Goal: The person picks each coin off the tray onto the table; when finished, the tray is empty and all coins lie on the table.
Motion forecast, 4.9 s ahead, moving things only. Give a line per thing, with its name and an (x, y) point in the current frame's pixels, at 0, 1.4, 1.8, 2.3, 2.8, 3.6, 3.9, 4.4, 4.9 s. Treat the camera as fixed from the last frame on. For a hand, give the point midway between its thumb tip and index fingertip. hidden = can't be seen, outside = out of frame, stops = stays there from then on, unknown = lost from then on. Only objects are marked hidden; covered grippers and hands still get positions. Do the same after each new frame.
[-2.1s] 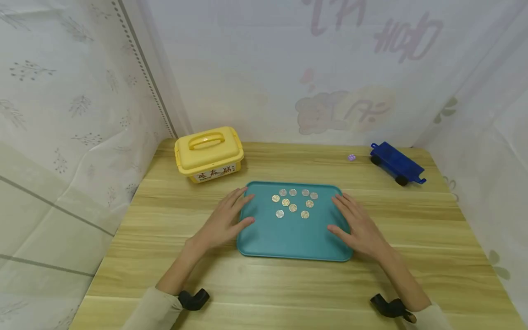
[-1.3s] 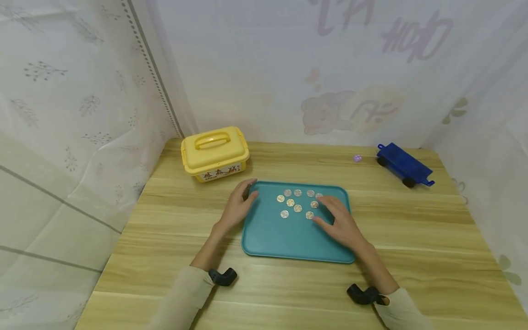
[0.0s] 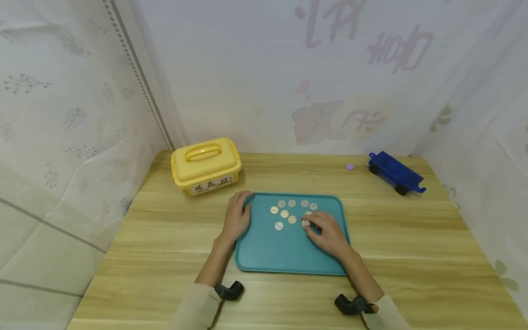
right hand: (298, 226) (303, 223) (302, 224) (300, 221) (306, 220) (351, 206) (350, 204) (354, 202) (329, 205)

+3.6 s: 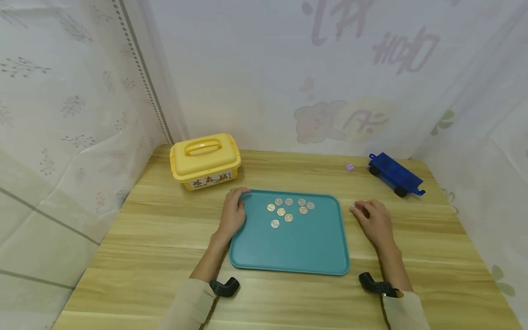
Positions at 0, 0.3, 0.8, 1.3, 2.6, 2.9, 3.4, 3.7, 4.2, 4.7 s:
right hand: (350, 207) (349, 205) (353, 203) (328, 205) (269, 227) (271, 231) (273, 231) (271, 233) (265, 233) (266, 234)

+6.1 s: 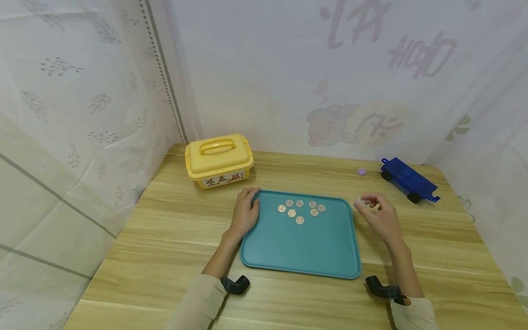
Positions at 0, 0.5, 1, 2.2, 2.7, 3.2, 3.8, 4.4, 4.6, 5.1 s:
silver coin: (361, 202) (378, 209) hidden hidden hidden (380, 209) stops
right hand: (355, 202) (377, 209) (378, 211) (380, 209) (370, 203) (340, 205) (302, 218) (292, 221) stops

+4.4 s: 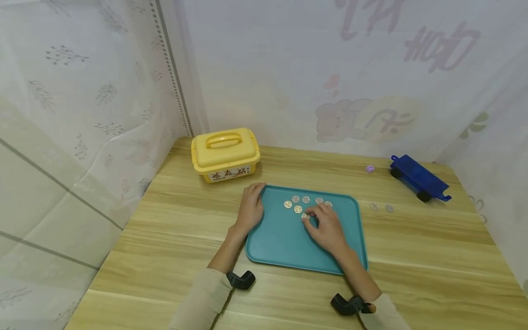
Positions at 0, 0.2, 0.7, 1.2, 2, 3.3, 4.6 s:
silver coin: (305, 216) (305, 217) (306, 217) (306, 218) (338, 200) (390, 203) hidden
right hand: (299, 218) (299, 219) (297, 218) (297, 220) (331, 201) (389, 198) (400, 209)

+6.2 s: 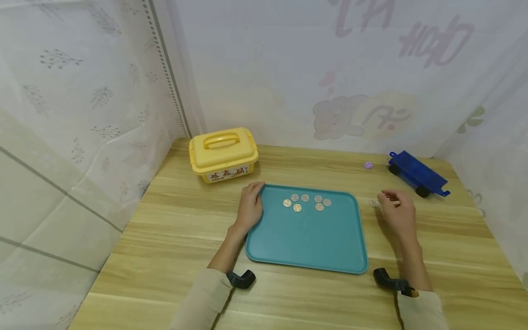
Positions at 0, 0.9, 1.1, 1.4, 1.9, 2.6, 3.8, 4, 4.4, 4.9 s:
silver coin: (327, 202) (327, 202) (326, 203) (326, 202) (327, 202) (326, 204) (387, 205) (406, 206) (413, 211) hidden
right hand: (378, 194) (326, 204) (323, 203) (322, 203) (322, 203) (319, 205) (385, 204) (404, 205) (412, 210) (413, 210)

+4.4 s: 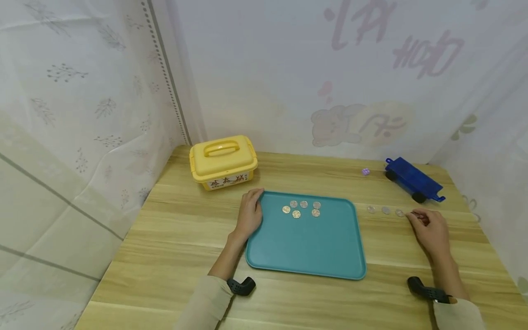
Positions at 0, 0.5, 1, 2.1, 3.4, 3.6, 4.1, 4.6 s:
right hand: (409, 215) (409, 215) (411, 214) (409, 208) (300, 205) (297, 204) (298, 206) (300, 208)

